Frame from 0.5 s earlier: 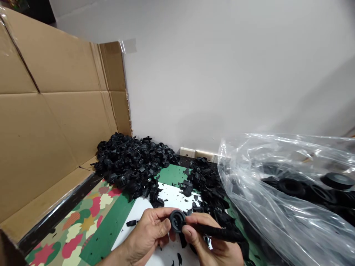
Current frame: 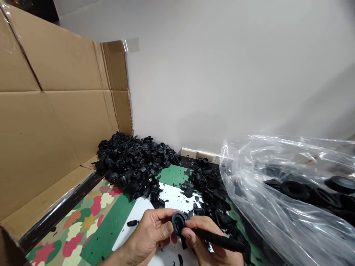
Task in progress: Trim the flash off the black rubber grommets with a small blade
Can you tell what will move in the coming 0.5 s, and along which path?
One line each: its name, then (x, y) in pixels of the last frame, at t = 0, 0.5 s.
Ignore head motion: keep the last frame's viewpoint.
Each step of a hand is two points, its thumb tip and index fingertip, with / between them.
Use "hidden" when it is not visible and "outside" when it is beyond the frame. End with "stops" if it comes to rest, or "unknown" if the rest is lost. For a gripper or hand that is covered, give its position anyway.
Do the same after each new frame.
black-handled trimming blade: (233, 231) (249, 228)

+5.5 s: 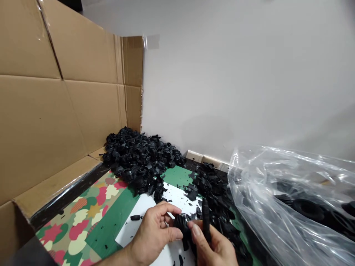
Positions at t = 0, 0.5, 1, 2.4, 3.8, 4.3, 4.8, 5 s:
black-handled trimming blade: (206, 219) (204, 219) (205, 220) (230, 242) (232, 234) (236, 233) (239, 232) (226, 234)
black ribbed rubber grommet: (181, 223) (182, 226) (183, 230) (175, 228) stops
left hand: (182, 236)/(183, 215) (181, 235)/(185, 219) (187, 236)/(192, 225) (176, 227)/(181, 231) (175, 228)/(180, 227) (176, 233)/(182, 232) stops
right hand: (193, 222)/(188, 224) (191, 224)/(189, 231) (191, 223)/(190, 234) (200, 234)/(201, 228) (203, 224)/(206, 224) unknown

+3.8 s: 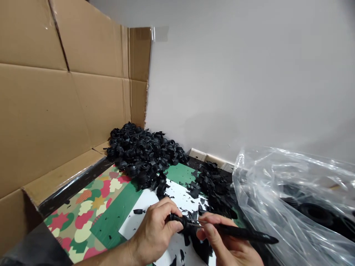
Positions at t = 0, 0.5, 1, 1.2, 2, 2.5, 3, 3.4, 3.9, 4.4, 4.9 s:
black-handled trimming blade: (236, 231) (239, 231) (243, 230) (230, 231) (223, 242) (243, 226) (248, 225) (196, 217) (202, 212) stops
left hand: (178, 222)/(183, 222) (178, 228)/(184, 227) (180, 227)/(185, 224) (180, 227)/(185, 226) (181, 228)/(184, 230) (181, 230)/(184, 228) (179, 227)/(181, 224) (181, 228)/(185, 221) (186, 226)/(185, 215) (186, 229)/(185, 217) (184, 227)/(184, 219)

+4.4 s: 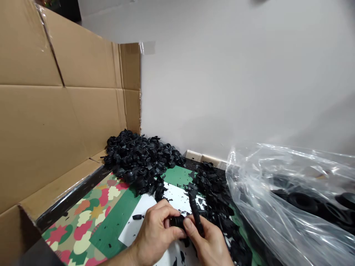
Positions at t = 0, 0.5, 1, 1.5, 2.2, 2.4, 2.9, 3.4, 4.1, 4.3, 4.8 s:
black-handled trimming blade: (195, 213) (198, 213) (195, 211) (195, 213) (191, 217) (197, 214) (202, 213) stops
left hand: (184, 231)/(183, 220) (182, 229)/(182, 221) (182, 227)/(177, 222) (184, 226)/(179, 219) (178, 204)/(175, 219) (191, 239)/(184, 205) (187, 232)/(184, 211) (182, 232)/(182, 216) (185, 238)/(183, 217) stops
right hand: (184, 216)/(183, 228) (184, 218)/(189, 236) (182, 215)/(185, 235) (183, 215)/(186, 236) (178, 223)/(178, 227) (183, 219)/(183, 229) (187, 218)/(188, 232) (189, 217)/(192, 235) (189, 216)/(191, 234) stops

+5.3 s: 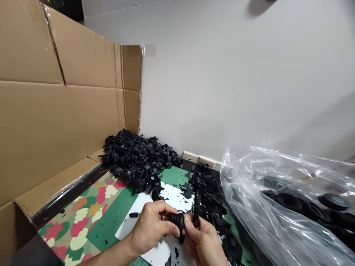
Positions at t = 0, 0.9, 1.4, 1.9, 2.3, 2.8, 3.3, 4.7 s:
black-handled trimming blade: (196, 209) (195, 212) (192, 213) (196, 213) (195, 212) (193, 210) (194, 211) (354, 226)
left hand: (181, 233)/(179, 216) (183, 227)/(174, 210) (179, 226)/(178, 211) (175, 221)/(172, 209) (175, 221)/(171, 212) (182, 215)/(172, 212) (179, 208)/(171, 216) (211, 253)/(202, 244)
right hand: (184, 213)/(185, 228) (180, 215)/(180, 224) (177, 217)/(178, 226) (180, 217)/(182, 228) (179, 218)/(183, 229) (181, 213)/(181, 228) (181, 215)/(183, 230) (294, 212)/(290, 205)

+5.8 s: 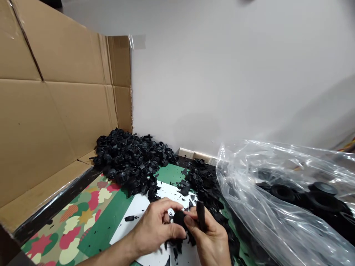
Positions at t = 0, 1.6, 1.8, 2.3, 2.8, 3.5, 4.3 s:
black-handled trimming blade: (201, 216) (203, 214) (204, 214) (210, 198) (206, 206) (200, 219) (195, 226)
black ribbed rubber grommet: (180, 219) (177, 207) (177, 208) (186, 205) (178, 218) (178, 217) (179, 229)
left hand: (188, 226)/(185, 213) (184, 216)/(177, 200) (189, 219)/(180, 203) (192, 208)/(183, 198) (184, 218)/(184, 207) (184, 221)/(180, 207) (184, 247)/(178, 220)
right hand: (186, 215)/(185, 219) (182, 211)/(183, 208) (184, 210)/(183, 208) (193, 193)/(188, 200) unknown

